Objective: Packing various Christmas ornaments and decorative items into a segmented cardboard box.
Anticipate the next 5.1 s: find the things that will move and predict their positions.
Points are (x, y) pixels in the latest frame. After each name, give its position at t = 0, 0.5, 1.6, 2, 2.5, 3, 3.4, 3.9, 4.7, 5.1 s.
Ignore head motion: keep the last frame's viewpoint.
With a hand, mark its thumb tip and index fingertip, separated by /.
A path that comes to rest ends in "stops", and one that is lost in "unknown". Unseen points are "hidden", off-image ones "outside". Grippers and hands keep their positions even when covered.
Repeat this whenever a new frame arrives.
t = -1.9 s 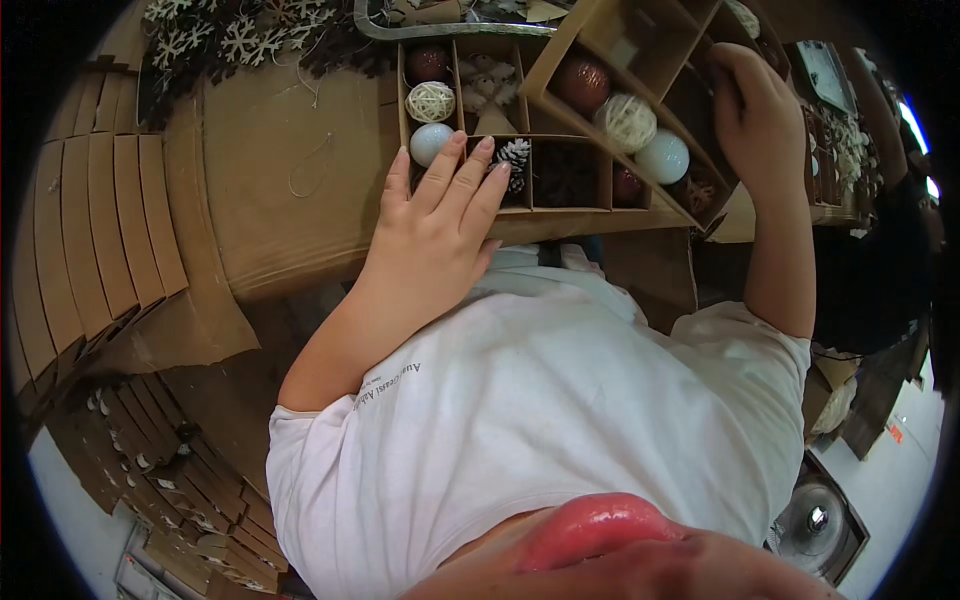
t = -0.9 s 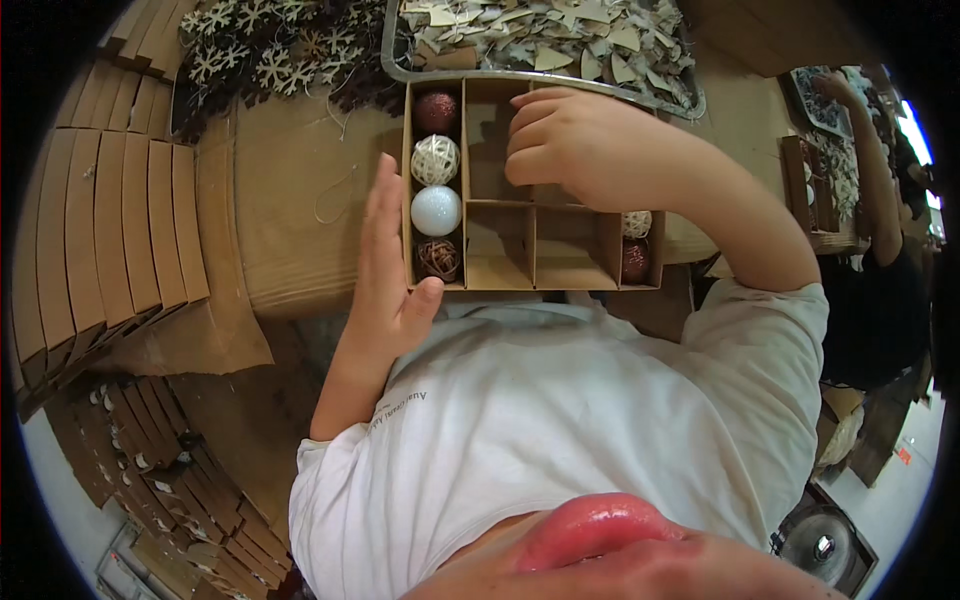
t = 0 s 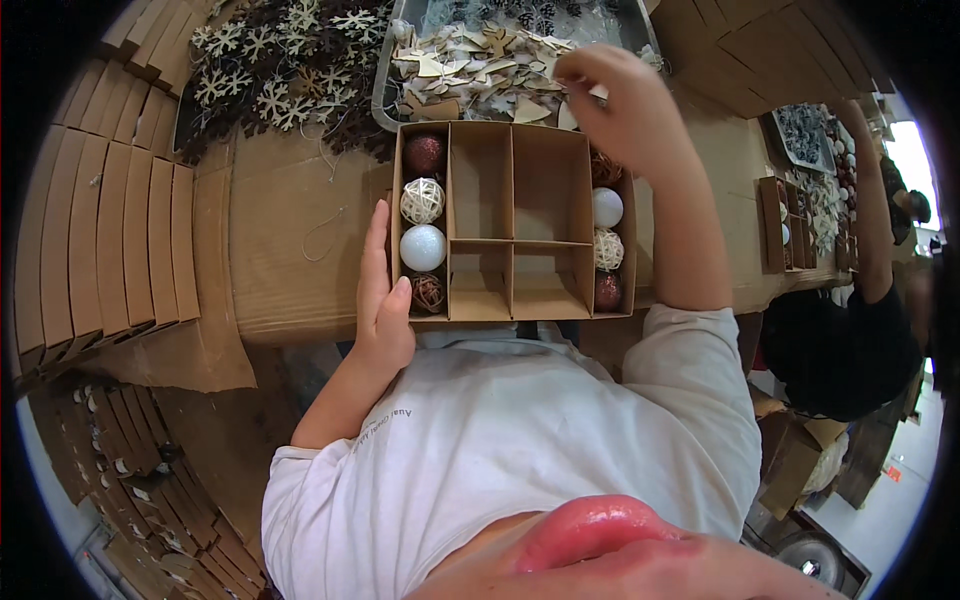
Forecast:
wooden angel with feather wings: hidden hidden (576, 45) (568, 45) (571, 52) (570, 44) (614, 122) (595, 41) (492, 165) (484, 167)
left hand: (404, 278)/(380, 201) (448, 130)/(442, 56) (556, 41)/(565, 26) (522, 36)/(561, 23) (506, 48)/(544, 32) (523, 29)/(550, 20) (569, 102)/(593, 98) (568, 68)/(565, 35) (442, 172)/(447, 167) (440, 155)/(453, 148)
right hand: (571, 87)/(564, 70) (574, 48)/(582, 40) (605, 15)/(601, 23) (581, 28)/(573, 24) (605, 20)/(596, 19) (636, 16)/(620, 5) (674, 19)/(662, 17) (634, 99)/(640, 36) (494, 137)/(505, 128) (490, 139)/(501, 125)

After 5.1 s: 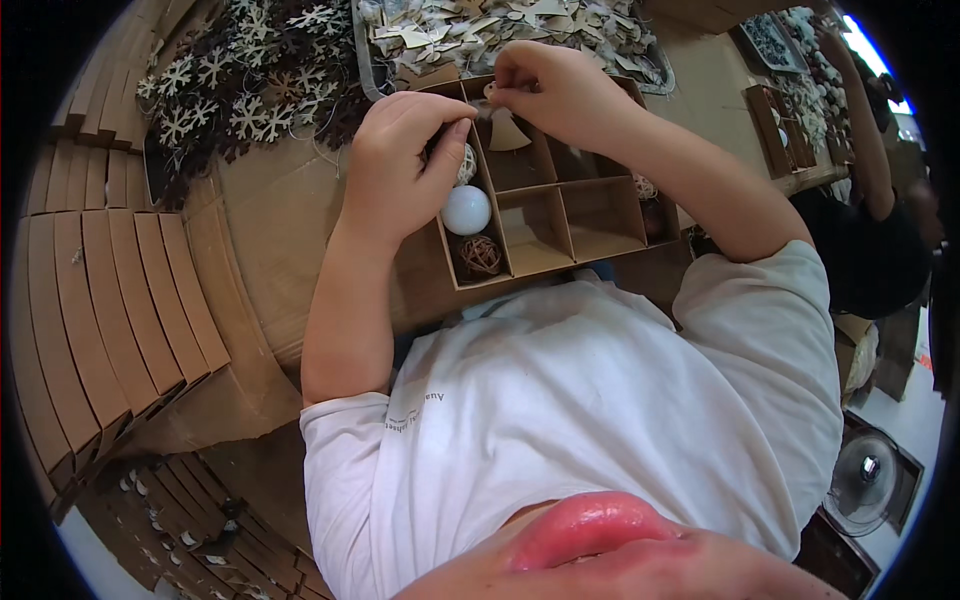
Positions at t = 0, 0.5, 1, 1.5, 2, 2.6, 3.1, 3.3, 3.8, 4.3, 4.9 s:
wooden angel with feather wings: hidden hidden hidden hidden hidden (421, 30) outside (440, 5) (369, 72) (400, 98) (478, 34)
left hand: (455, 120)/(467, 110) (465, 125)/(468, 112) (465, 126)/(470, 111) (461, 123)/(466, 111) (410, 101)/(411, 92) (416, 102)/(422, 89) (413, 96)/(387, 49) (419, 91)/(362, 33) (396, 87)/(410, 83) (399, 122)/(384, 99) (438, 126)/(439, 98)
right hand: (495, 97)/(501, 82) (512, 94)/(508, 79) (519, 119)/(526, 106) (520, 129)/(522, 125) (433, 46)/(453, 33) (442, 9)/(449, 0) outside outside outside (392, 87)/(382, 78) outside

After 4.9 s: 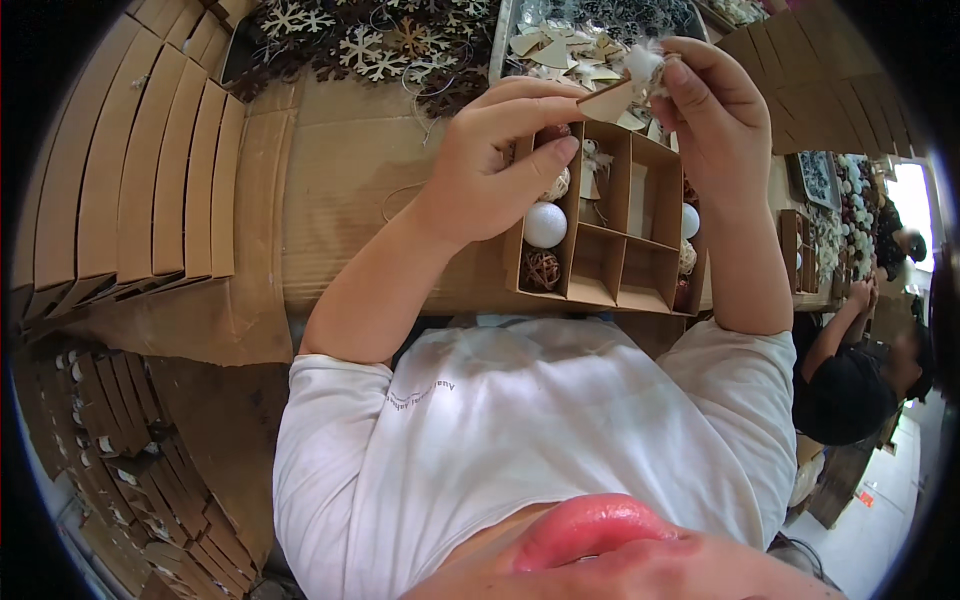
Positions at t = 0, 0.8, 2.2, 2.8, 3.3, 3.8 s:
wooden angel with feather wings: (627, 85) (593, 182) (595, 197) stops
left hand: (567, 142)/(581, 120) (573, 211)/(570, 202) (573, 254)/(573, 219) (720, 24)/outside (831, 292)/(859, 314) (816, 375)/(856, 374)
right hand: (677, 68)/(661, 46) (591, 178)/(597, 165) (826, 452)/(849, 496) outside/(655, 2) outside/(647, 3) (694, 18)/(677, 13)

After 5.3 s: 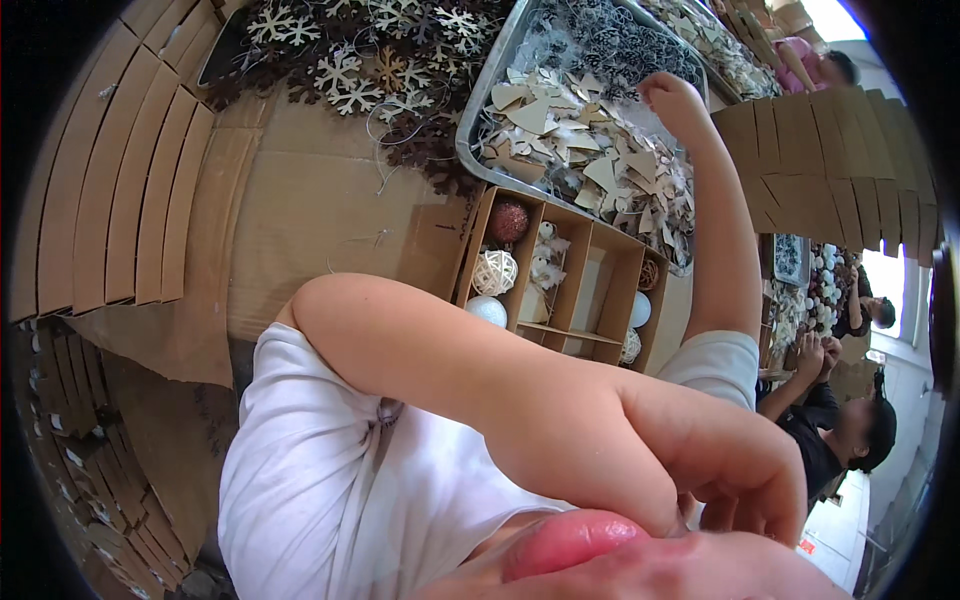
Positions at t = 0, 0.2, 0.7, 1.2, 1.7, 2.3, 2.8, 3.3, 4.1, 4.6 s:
left hand: (671, 562)/(755, 557) (678, 552)/(725, 552) (735, 290)/(761, 258) (613, 38)/(625, 31) (592, 21)/(610, 19) (579, 1)/(596, 11) (583, 7)/(592, 9) outside outside outside
right hand: (639, 89)/(634, 86) (608, 89)/(618, 85) (697, 80)/(700, 69) (616, 79)/(613, 43) (560, 125)/(576, 92) (572, 100)/(578, 89) (578, 113)/(585, 110) (591, 51)/(603, 59) (686, 63)/(679, 58) (580, 50)/(579, 44)

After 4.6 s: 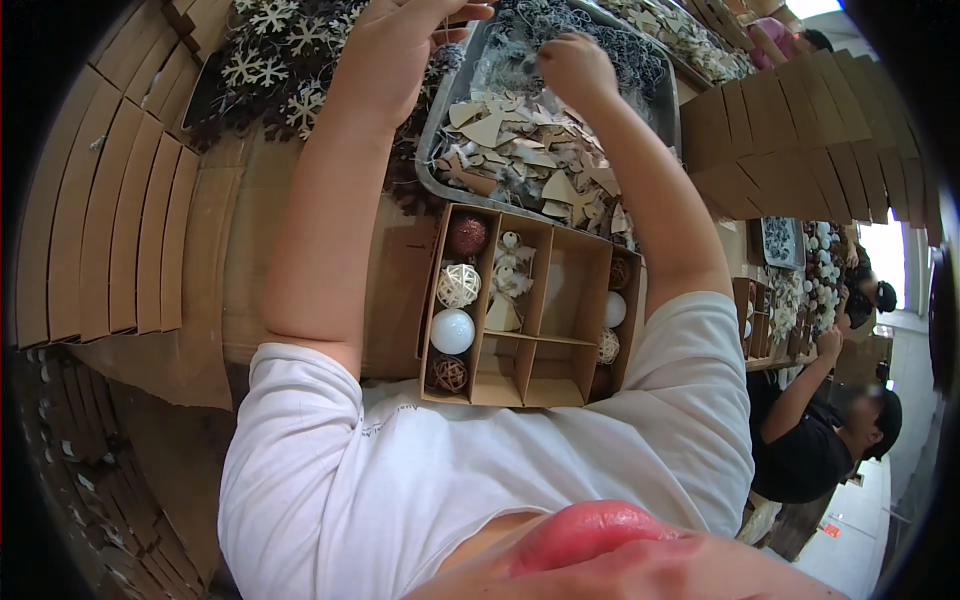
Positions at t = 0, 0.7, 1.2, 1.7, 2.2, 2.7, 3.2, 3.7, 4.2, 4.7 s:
bunch of frosted pine cones on strings: hidden hidden hidden hidden (592, 70) (636, 172) (608, 173) (622, 235) (588, 142) (549, 100)
frosted pine cones with silver loops: hidden hidden hidden hidden (631, 79) (687, 161) (649, 131) (645, 144) (622, 205) hidden
left hand: outside (569, 89)/(548, 30) (544, 60)/(520, 6) (536, 59)/(514, 4) (562, 78)/(553, 57) (607, 193)/(602, 193) (603, 189)/(601, 161) (653, 243)/(638, 217) (582, 85)/(605, 95) (500, 11)/(556, 32)
right hand: (542, 58)/(542, 52) (600, 35)/(591, 37) outside outside outside (764, 163)/(747, 145) (701, 152)/(673, 137) (700, 139)/(686, 121) (651, 158)/(634, 137) (644, 138)/(649, 129)

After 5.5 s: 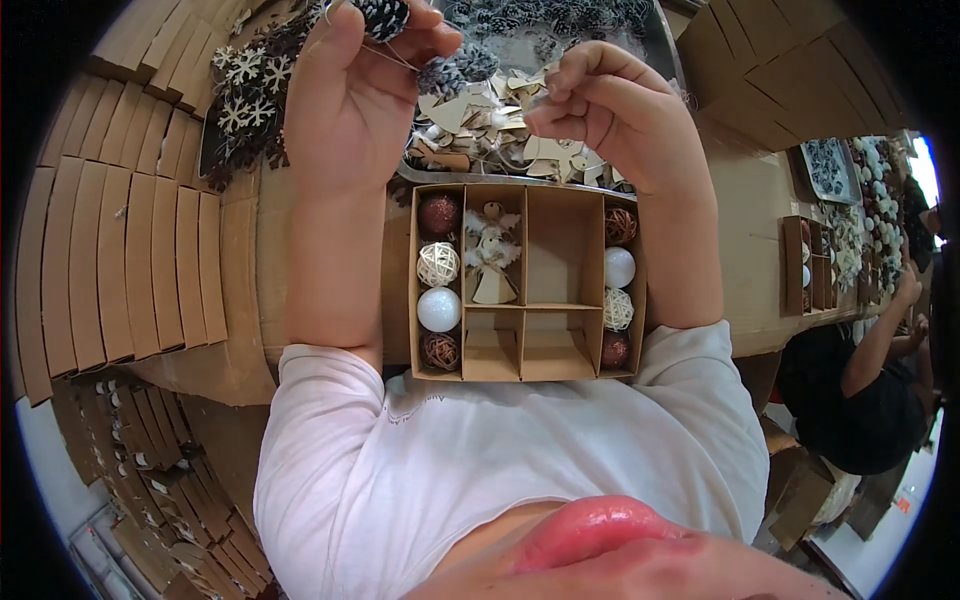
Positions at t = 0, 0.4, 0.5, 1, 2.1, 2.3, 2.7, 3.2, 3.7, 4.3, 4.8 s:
bunch of frosted pine cones on strings: (425, 48) (434, 46) (411, 42) (468, 84) (492, 137) (446, 124) (477, 98) (449, 93) (365, 90) (457, 7) (472, 15)
frosted pine cones with silver loops: hidden (501, 57) (519, 109) (585, 73) (583, 130) (574, 137) (612, 120) (586, 106) (668, 78) (720, 70) (747, 75)
left hand: (308, 22)/outside (318, 40)/outside (294, 39)/outside (431, 34)/(492, 48) (475, 76)/(471, 103) (449, 50)/(452, 79) (468, 57)/(467, 61) (412, 40)/(421, 40) (327, 29)/(339, 16) outside (448, 40)/(455, 30)
right hand: (583, 72)/(557, 68) (539, 87)/(517, 87) (581, 57)/(551, 52) (704, 48)/(691, 53) (626, 61)/(593, 79) (606, 62)/(578, 73) (627, 54)/(613, 40) (629, 46)/(615, 20) (759, 61)/(721, 13) (813, 90)/(810, 70) (831, 105)/(831, 90)

